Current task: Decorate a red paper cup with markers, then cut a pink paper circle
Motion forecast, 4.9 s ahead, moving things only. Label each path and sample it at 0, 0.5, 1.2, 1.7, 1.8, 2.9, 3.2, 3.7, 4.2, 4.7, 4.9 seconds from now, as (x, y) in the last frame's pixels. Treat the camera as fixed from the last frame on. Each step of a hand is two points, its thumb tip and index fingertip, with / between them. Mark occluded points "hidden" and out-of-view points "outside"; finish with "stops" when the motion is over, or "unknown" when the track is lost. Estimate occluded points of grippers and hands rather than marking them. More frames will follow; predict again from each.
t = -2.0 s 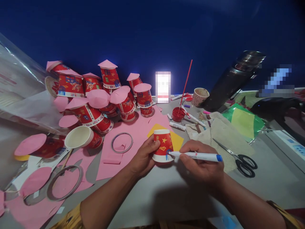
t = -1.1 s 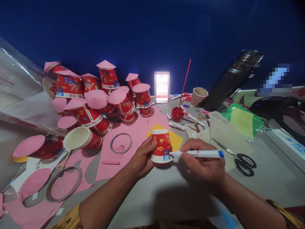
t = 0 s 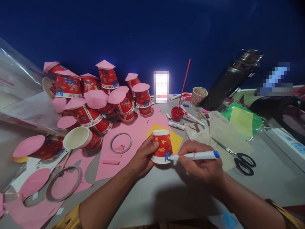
white marker with blue tip: (194, 156) (194, 158) (192, 160) (193, 158) (192, 161) (193, 157) (194, 155) (197, 152) stops
right hand: (180, 154)/(178, 160) (178, 156)/(178, 162) (177, 159)/(177, 165) (178, 158)/(177, 163) (177, 159)/(176, 163) (177, 155)/(178, 159) (179, 153)/(179, 157) (182, 149)/(182, 155) stops

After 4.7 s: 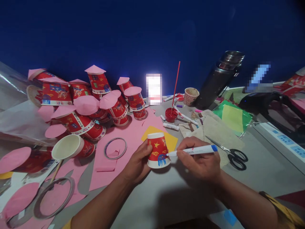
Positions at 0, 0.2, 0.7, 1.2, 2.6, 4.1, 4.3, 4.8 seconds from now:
white marker with blue tip: (192, 151) (191, 152) (190, 152) (190, 152) (186, 158) stops
right hand: (178, 149)/(178, 155) (177, 151)/(177, 156) (176, 153)/(176, 158) (176, 153)/(176, 157) (171, 160)/(172, 165) stops

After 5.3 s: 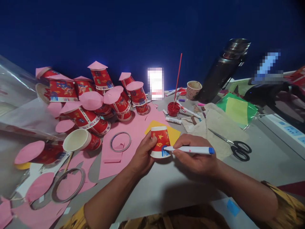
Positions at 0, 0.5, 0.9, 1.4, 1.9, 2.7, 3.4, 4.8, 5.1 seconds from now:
red paper cup: (160, 142) (160, 141) (160, 141) (160, 142) (159, 140) (157, 139) (157, 141) (153, 142) (152, 130)
white marker with blue tip: (189, 149) (189, 147) (190, 146) (192, 144) (196, 136) (187, 146) (194, 139) (198, 106) (186, 121)
left hand: (159, 135)/(164, 130) (158, 136)/(163, 130) (157, 135)/(163, 129) (157, 135)/(162, 129) (154, 132)/(160, 128) (153, 132)/(159, 129) (149, 132)/(159, 132) (147, 132)/(156, 130) (146, 123)/(153, 120)
right hand: (174, 149)/(174, 152) (174, 148)/(175, 153) (176, 146)/(176, 150) (177, 144)/(177, 149) (182, 135)/(184, 140) (174, 147)/(173, 149) (180, 137)/(181, 141) (195, 100)/(193, 107) (182, 117)/(185, 124)

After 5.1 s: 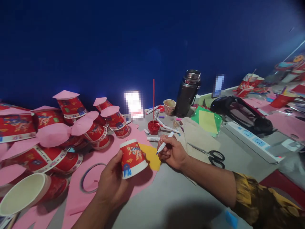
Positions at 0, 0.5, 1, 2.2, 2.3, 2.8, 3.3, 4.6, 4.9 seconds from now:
red paper cup: (133, 158) (127, 166) (132, 165) (130, 162) (130, 162) (128, 161) (130, 163) (132, 161) (133, 162)
white marker with blue tip: (165, 143) (161, 150) (161, 154) (165, 151) (163, 145) (157, 149) (157, 149) (159, 154) (161, 148)
right hand: (160, 140)/(165, 146) (158, 148)/(161, 152) (159, 153)/(158, 156) (163, 148)/(161, 152) (162, 146)/(158, 149) (156, 150)/(154, 150) (155, 149)/(154, 150) (155, 154)/(162, 157) (158, 144)/(165, 149)

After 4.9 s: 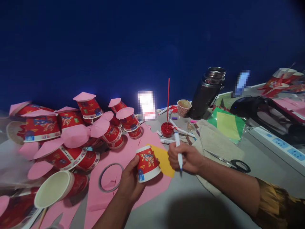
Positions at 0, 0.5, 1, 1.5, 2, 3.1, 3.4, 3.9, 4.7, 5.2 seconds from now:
red paper cup: (148, 163) (149, 165) (150, 167) (151, 168) (151, 169) stops
white marker with blue tip: (179, 153) (181, 145) (178, 156) (177, 160) (177, 160) (175, 162) (175, 162) (182, 154) (177, 162) (177, 162)
left hand: (141, 154)/(149, 153) (144, 156)/(150, 150) (143, 156)/(151, 152) (146, 158)/(153, 152) (148, 161)/(154, 152) (149, 163)/(154, 153) stops
right hand: (176, 150)/(183, 155) (166, 147)/(170, 147) (166, 157)/(165, 155) (165, 162)/(163, 162) (166, 160)/(163, 161) (165, 162)/(163, 164) (165, 162)/(162, 163) (171, 152)/(170, 152) (166, 161)/(162, 163) (165, 162)/(163, 163)

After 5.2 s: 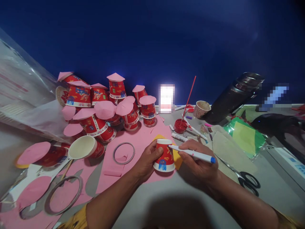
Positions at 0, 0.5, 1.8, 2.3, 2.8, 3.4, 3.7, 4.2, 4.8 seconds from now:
red paper cup: (164, 155) (164, 155) (164, 155) (165, 156) (165, 156) (165, 156) (164, 157) (164, 157) (160, 146)
white marker with blue tip: (192, 153) (193, 154) (192, 153) (191, 153) (192, 154) (194, 154) (194, 154) (196, 153) (198, 150)
left hand: (165, 148)/(168, 143) (164, 147)/(167, 143) (165, 149)/(168, 143) (165, 149)/(169, 143) (165, 149)/(169, 144) (165, 149)/(168, 144) (165, 150)/(169, 144) (166, 151)/(169, 144) (167, 149)/(160, 134)

